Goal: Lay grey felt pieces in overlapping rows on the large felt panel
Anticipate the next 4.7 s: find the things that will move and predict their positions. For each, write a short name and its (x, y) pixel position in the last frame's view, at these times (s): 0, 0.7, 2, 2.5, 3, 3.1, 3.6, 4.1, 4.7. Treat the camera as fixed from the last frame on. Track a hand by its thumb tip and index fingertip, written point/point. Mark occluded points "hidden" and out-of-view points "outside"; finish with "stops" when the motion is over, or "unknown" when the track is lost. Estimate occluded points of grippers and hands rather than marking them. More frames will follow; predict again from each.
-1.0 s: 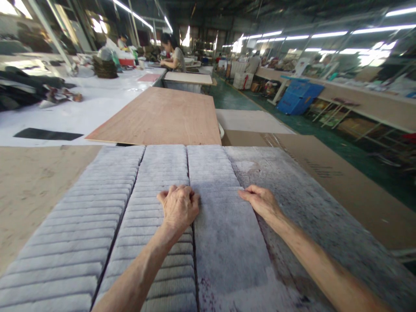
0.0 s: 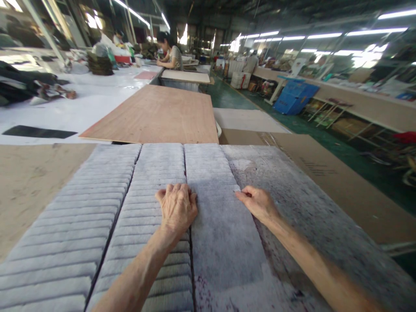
grey felt piece: (226, 236) (223, 252) (223, 252) hidden hidden hidden hidden hidden hidden
left hand: (192, 194)/(190, 195) (211, 239)/(200, 206) unknown
right hand: (237, 192)/(240, 198) (224, 227)/(222, 201) (203, 243)/(195, 219) unknown

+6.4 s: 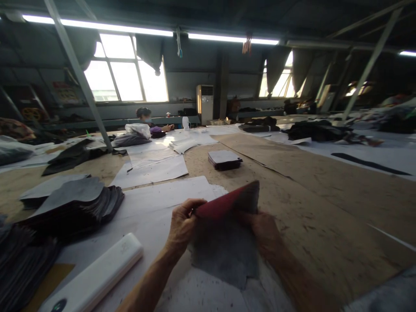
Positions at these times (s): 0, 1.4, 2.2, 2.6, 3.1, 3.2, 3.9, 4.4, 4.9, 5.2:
stack of notched grey felt pieces: (225, 236) (222, 237) (215, 256) stops
left hand: (206, 215)/(207, 204) (204, 212)/(206, 206) (210, 232)/(199, 210) (194, 227)/(198, 218) (190, 229)/(189, 222) (191, 230)/(186, 228) (188, 226)/(186, 232) (186, 227)/(191, 216) (187, 222)/(186, 228) (186, 223)/(185, 229)
right hand: (235, 210)/(233, 209) (234, 212)/(236, 212) (219, 227)/(222, 207) (233, 212)/(231, 210) (229, 232)/(234, 227) (230, 233)/(239, 229) (239, 229)/(239, 231) (237, 228)/(234, 222) (237, 223)/(242, 230) (238, 225)/(241, 231)

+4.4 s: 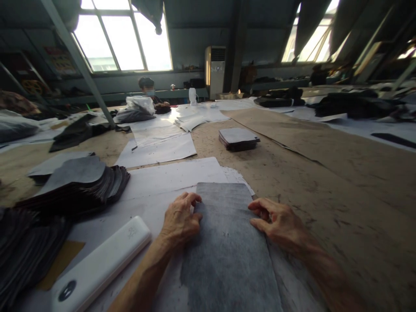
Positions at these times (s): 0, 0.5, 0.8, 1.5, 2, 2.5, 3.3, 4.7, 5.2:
left hand: (196, 213)/(201, 203) (197, 208)/(196, 215) (196, 210)/(194, 216) (197, 210)/(195, 215) (197, 210)/(199, 201) (197, 207)/(195, 212) (195, 209)/(195, 213) (196, 210)/(201, 196) (195, 209)/(199, 193)
right hand: (255, 218)/(251, 211) (255, 213)/(260, 221) (255, 215)/(259, 221) (256, 216)/(258, 220) (253, 214)/(253, 210) (251, 212)/(253, 210) (252, 213)/(253, 207) (250, 214)/(247, 205) (253, 215)/(254, 214)

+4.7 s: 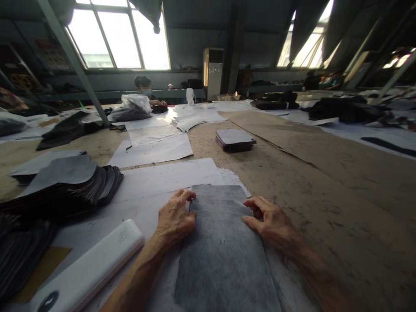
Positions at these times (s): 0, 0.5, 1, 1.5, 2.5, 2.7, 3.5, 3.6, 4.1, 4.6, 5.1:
stack of notched grey felt pieces: (222, 247) (222, 246) (223, 246) (222, 246) (222, 246) (222, 246) (223, 250) (224, 251) (225, 250) (224, 245) (226, 239)
left hand: (191, 212)/(197, 198) (190, 212)/(195, 195) (191, 211)/(191, 210) (191, 207)/(189, 215) (192, 209)/(188, 218) (191, 209)/(188, 218) (192, 210)/(196, 195) (191, 209)/(195, 195) (227, 233)/(218, 201) unknown
right hand: (246, 216)/(244, 207) (250, 218)/(250, 217) (245, 215)/(245, 206) (246, 211)/(250, 215) (247, 214)/(249, 210) (247, 213)/(250, 210) (246, 213)/(243, 197) (246, 214)/(243, 197) (228, 225)/(227, 198) (231, 211)/(229, 198) (234, 215)/(236, 210)

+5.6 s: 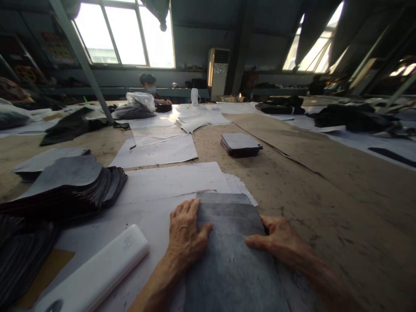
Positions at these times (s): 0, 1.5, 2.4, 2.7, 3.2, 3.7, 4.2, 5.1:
left hand: (206, 222)/(200, 200) (196, 217)/(198, 224) (197, 218)/(197, 228) (196, 219)/(197, 227) (196, 220)/(195, 225) (201, 214)/(202, 198) (201, 214)/(202, 198) (194, 211)/(196, 219)

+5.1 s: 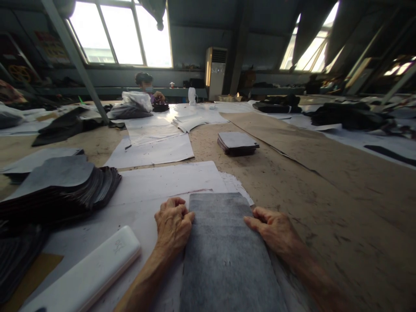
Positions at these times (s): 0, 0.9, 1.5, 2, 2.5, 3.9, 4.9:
stack of notched grey felt pieces: (225, 253) (225, 253) (225, 253) (225, 255) (228, 258) (225, 259) (231, 267)
left hand: (188, 211)/(191, 219) (186, 215)/(191, 222) (186, 216)/(190, 222) (187, 214)/(185, 212) (237, 259)/(230, 218) (239, 256)/(230, 217) (201, 216)/(192, 191)
right hand: (247, 217)/(252, 226) (247, 219)/(255, 225) (249, 218)/(256, 227) (249, 218)/(257, 225) (249, 213)/(251, 217) (237, 209)/(236, 201) (247, 231)/(244, 221)

